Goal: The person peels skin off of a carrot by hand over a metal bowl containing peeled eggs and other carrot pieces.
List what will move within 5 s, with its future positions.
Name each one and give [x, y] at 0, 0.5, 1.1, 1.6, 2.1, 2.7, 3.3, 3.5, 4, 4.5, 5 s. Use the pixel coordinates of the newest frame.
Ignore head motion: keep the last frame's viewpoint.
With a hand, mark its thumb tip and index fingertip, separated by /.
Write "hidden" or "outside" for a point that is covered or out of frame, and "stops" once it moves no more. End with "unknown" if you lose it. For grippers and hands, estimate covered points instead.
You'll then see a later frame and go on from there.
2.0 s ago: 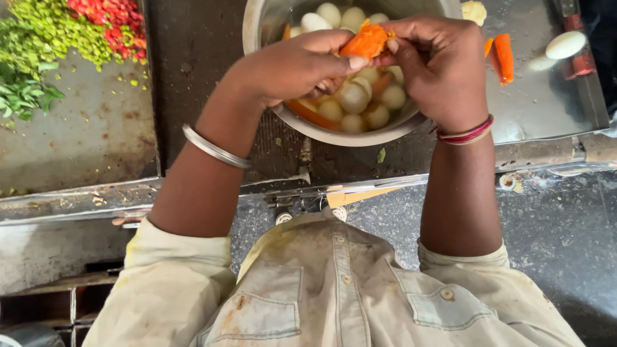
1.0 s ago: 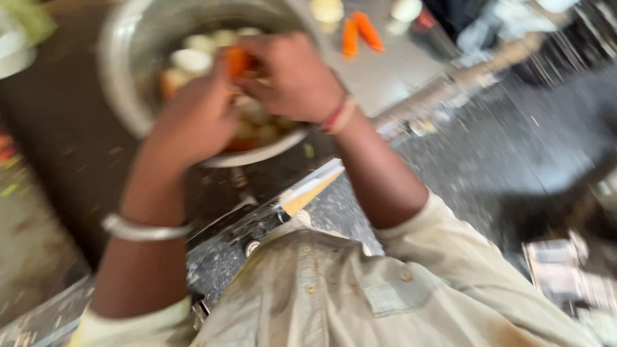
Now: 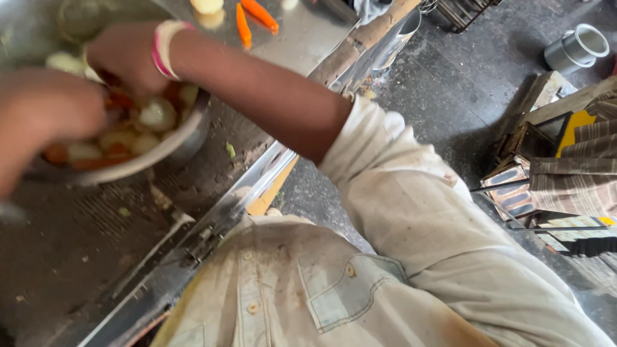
thick orange carrot: [120, 100] [113, 95] [106, 89] [92, 109] [82, 126] outside [242, 119] hidden hidden hidden hidden
long slender orange carrot: [56, 154] hidden hidden hidden hidden hidden [43, 97] [44, 106] [68, 122] [67, 115] [82, 105]
left hand: [105, 131]/[92, 126] [114, 99]/[104, 80] [99, 110]/[93, 95] [106, 118]/[80, 105] [66, 140]/[44, 119] [72, 156]/[65, 140] [33, 101]/[8, 85] [47, 116]/[31, 97] [58, 136]/[51, 121] [51, 135]/[35, 118] [69, 139]/[46, 115]
right hand: [134, 103]/[116, 81] [146, 90]/[137, 83] [133, 96]/[132, 95] [94, 101]/[55, 100] [96, 110]/[94, 111] outside [137, 49]/[116, 36] [104, 111]/[41, 77] [98, 125]/[97, 120] [99, 111]/[96, 111] [105, 97]/[77, 91]

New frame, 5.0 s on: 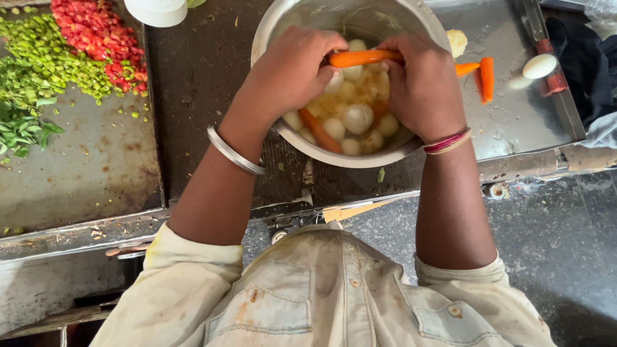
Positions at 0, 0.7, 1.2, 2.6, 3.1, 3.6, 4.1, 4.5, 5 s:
long slender orange carrot: [363, 58] [370, 55] [380, 41] [384, 51] stops
left hand: [343, 72]/[348, 50] [332, 77]/[322, 79] [327, 70]/[327, 60] [344, 67]/[344, 55] [347, 73]/[338, 51] [348, 72]/[339, 50] [348, 62]/[343, 46] [349, 62]/[345, 49] [349, 66]/[347, 53]
right hand: [390, 63]/[382, 49] [394, 63]/[381, 56] [388, 62]/[375, 46] [393, 54]/[398, 35] [387, 58]/[382, 45] [391, 54]/[384, 45] [399, 45]/[394, 38] stops

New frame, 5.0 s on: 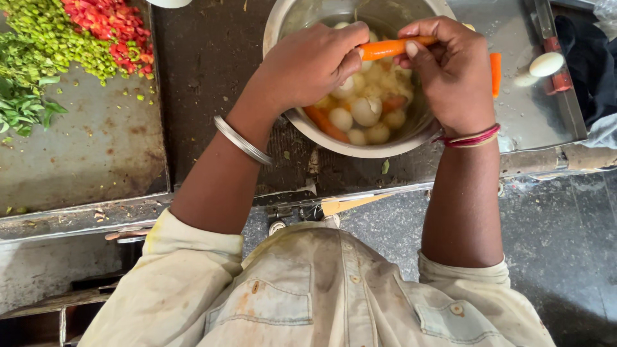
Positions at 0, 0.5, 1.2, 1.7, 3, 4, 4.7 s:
long slender orange carrot: [393, 47] [397, 46] [395, 51] [393, 51] [374, 71] [384, 52] [377, 52]
left hand: [360, 60]/[358, 46] [354, 58]/[357, 40] [358, 63]/[354, 56] [360, 72]/[358, 48] [335, 92]/[335, 87] [365, 69]/[357, 59] [360, 67]/[354, 68]
right hand: [410, 44]/[404, 36] [413, 45]/[408, 35] [410, 47]/[403, 37] [407, 47]/[402, 37] [381, 78]/[370, 76] [398, 46]/[400, 37] [410, 46]/[416, 35]

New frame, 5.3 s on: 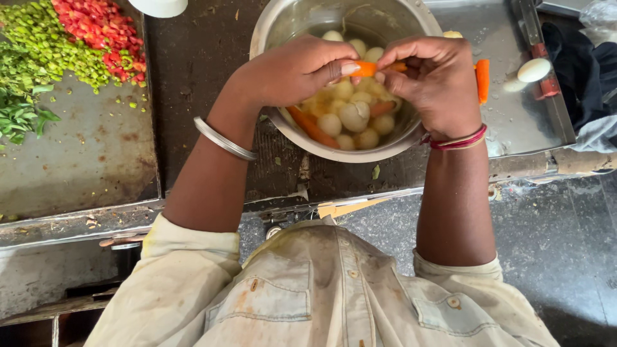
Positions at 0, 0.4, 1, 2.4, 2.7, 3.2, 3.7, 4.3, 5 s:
long slender orange carrot: [369, 68] [365, 61] [367, 70] [380, 56] [384, 63] [364, 64] [361, 57] [365, 47] [363, 65]
left hand: [350, 70]/[352, 67] [345, 62]/[349, 71] [348, 73]/[350, 69] [352, 68]/[361, 41] [350, 71]/[355, 62] [361, 75]/[357, 56] [354, 63]/[358, 56] [350, 45]/[354, 31] [344, 56]/[358, 47]
right hand: [379, 78]/[381, 65] [417, 61]/[424, 39] [379, 73]/[382, 63] [393, 60]/[399, 45] [378, 75]/[383, 62] [372, 74]/[365, 52] [375, 72]/[372, 50] [389, 57]/[388, 40] [373, 74]/[368, 50]

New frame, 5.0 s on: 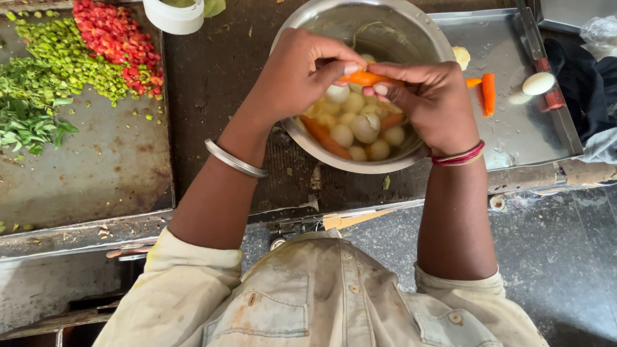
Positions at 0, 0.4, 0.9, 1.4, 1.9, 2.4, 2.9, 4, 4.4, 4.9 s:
long slender orange carrot: [369, 79] [368, 74] [365, 82] [364, 75] [361, 74] [364, 71] [368, 73] [369, 81] [371, 81] [355, 101]
left hand: [350, 70]/[364, 61] [363, 80]/[362, 73] [361, 71]/[366, 50] [355, 70]/[361, 59] [353, 73]/[356, 62] [341, 59]/[361, 55] [353, 66]/[365, 46] [347, 79]/[367, 76] [356, 86]/[365, 65] [339, 91]/[362, 86]
right hand: [379, 87]/[374, 64] [378, 85]/[376, 64] [369, 95]/[367, 70] [375, 86]/[370, 62] [371, 88]/[369, 64] [374, 83]/[369, 61] [377, 81]/[375, 59] [379, 90]/[377, 68] [381, 95]/[369, 71] [372, 104]/[359, 90]

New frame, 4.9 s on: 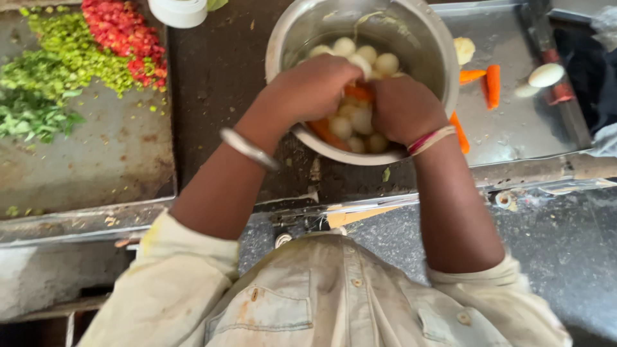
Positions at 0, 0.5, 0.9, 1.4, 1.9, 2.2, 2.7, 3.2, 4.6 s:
long slender orange carrot: [358, 93] [356, 99] [368, 78] [362, 78] [375, 71] [378, 61] [362, 73] [355, 92] [355, 60]
left hand: [342, 82]/[365, 77] [326, 94]/[329, 93] [327, 88]/[329, 87] [361, 87]/[361, 64] [359, 76]/[354, 66] [347, 85]/[381, 40] [358, 92]/[351, 79] [330, 92]/[326, 96] [364, 63]/[361, 54]
right hand: [375, 95]/[361, 81] [380, 104]/[376, 103] [389, 69]/[378, 68] [379, 68]/[370, 67] [376, 67]/[373, 45] [394, 59]/[389, 57] [367, 84]/[369, 82] [372, 107]/[377, 108] [366, 86]/[365, 99]

